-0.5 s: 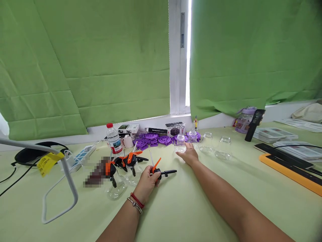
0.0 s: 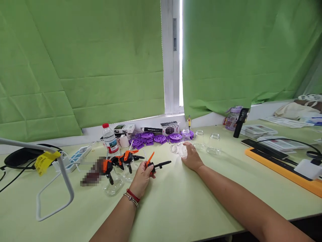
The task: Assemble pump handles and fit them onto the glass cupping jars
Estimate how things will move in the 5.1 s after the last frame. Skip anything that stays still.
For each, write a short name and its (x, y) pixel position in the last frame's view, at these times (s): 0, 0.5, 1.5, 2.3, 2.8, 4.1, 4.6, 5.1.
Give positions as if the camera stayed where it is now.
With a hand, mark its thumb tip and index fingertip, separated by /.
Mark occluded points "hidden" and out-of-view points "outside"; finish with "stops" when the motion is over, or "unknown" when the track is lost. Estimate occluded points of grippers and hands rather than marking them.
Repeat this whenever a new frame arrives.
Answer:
black and orange pump handle: (153, 166) (153, 161) (156, 160) (154, 162) (154, 163) (152, 164) (154, 163) (156, 164)
clear glass jar: (180, 150) (179, 153) (169, 159) (169, 162) (169, 163) (167, 160) (169, 160) (171, 162)
left hand: (154, 164)/(153, 165) (155, 160)/(153, 160) (157, 157)/(156, 157) (151, 154)/(154, 161) (153, 155)/(153, 163) (150, 154)/(153, 164) (155, 156)/(154, 162) (159, 161)/(156, 164)
right hand: (184, 157)/(182, 144) (187, 158)/(179, 146) (175, 166)/(170, 151) (172, 171)/(170, 161) (171, 176)/(169, 158) (174, 165)/(166, 160) (173, 167)/(171, 149) (175, 158)/(172, 150)

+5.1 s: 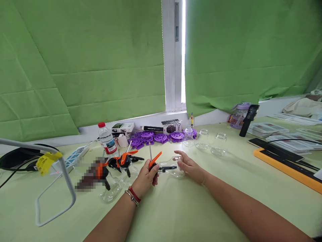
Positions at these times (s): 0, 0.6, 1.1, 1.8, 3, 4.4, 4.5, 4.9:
left hand: (159, 164)/(156, 167) (155, 160)/(154, 166) (151, 158)/(152, 166) (151, 158)/(155, 169) (153, 159)/(156, 170) stops
right hand: (177, 161)/(174, 152) (178, 176)/(174, 152) (177, 173)/(172, 153) (177, 181)/(172, 154) (179, 174)/(173, 157) (180, 173)/(175, 149) (179, 171)/(174, 151) (179, 158)/(174, 165)

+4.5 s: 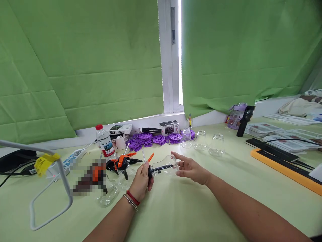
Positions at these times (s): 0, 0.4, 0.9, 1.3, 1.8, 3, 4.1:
black and orange pump handle: (151, 170) (153, 171) (151, 170) (152, 171) (151, 171) (155, 174) (169, 148)
clear glass jar: (167, 166) (169, 170) (166, 166) (169, 170) (167, 168) (171, 173) (170, 160)
left hand: (150, 160)/(151, 171) (151, 162)/(152, 171) (149, 160)/(152, 171) (151, 161)/(152, 171) (149, 160)/(151, 171) (152, 163)/(153, 173) (160, 172)/(155, 163)
right hand: (177, 173)/(171, 153) (177, 159)/(172, 167) (176, 173)/(171, 154) (177, 159)/(172, 164) (176, 177)/(170, 156) (177, 157)/(173, 170) (168, 163)/(169, 152)

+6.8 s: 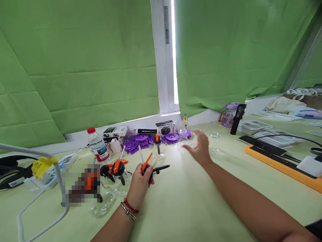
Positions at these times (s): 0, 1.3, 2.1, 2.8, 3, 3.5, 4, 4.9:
clear glass jar: (214, 144) (172, 168) (169, 176) (163, 167) (162, 168) (167, 172) (162, 168) (161, 167)
left hand: (153, 165)/(151, 169) (150, 164)/(149, 169) (149, 163)/(150, 171) (149, 163)/(147, 166) (144, 162)/(146, 168) (149, 164)/(148, 172) (144, 162)/(147, 170) (144, 161)/(146, 170)
right hand: (184, 146)/(192, 134) (180, 175)/(169, 159) (174, 185)/(166, 167) (172, 176)/(167, 152) (173, 175)/(164, 161) (176, 157)/(166, 170) (173, 176)/(164, 161) (172, 179)/(165, 157)

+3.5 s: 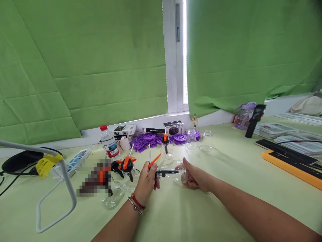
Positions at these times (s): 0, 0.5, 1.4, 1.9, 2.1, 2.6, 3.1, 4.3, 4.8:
black and orange pump handle: (157, 172) (153, 170) (153, 170) (155, 171) (155, 171) (154, 172) (156, 173) (161, 176) (173, 155)
clear glass jar: (175, 172) (169, 167) (169, 166) (172, 170) (172, 170) (170, 170) (174, 175) (177, 179) (186, 162)
left hand: (157, 162)/(155, 170) (152, 160)/(154, 168) (152, 159)/(153, 168) (153, 160)/(154, 169) (154, 160)/(154, 169) (153, 160)/(156, 168) (153, 161)/(154, 170) (157, 165)/(156, 175) (168, 176)/(161, 161)
right hand: (184, 157)/(174, 169) (180, 177)/(172, 160) (179, 179)/(173, 156) (181, 173)/(174, 159) (181, 164)/(174, 168) (181, 185)/(172, 169) (181, 171)/(174, 164) (183, 195)/(171, 167) (185, 171)/(181, 153)

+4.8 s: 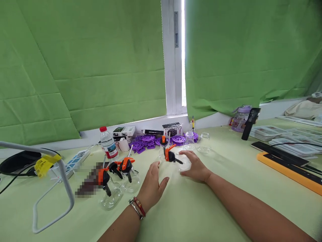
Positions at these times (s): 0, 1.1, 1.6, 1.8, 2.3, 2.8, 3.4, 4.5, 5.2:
black and orange pump handle: (171, 156) (175, 140) stops
clear glass jar: (183, 163) (175, 150) stops
black and orange pump handle: (131, 162) (131, 162) (131, 162) (133, 161) (137, 158) (156, 168) (156, 169) (152, 169) (155, 172)
clear glass jar: (204, 143) (204, 143) (204, 143) (204, 143) (204, 143) (204, 143) (204, 142) (191, 162) (174, 168)
left hand: (165, 177)/(159, 162) (162, 181)/(158, 172) unknown
right hand: (182, 172)/(179, 155) (163, 161)/(160, 159) unknown

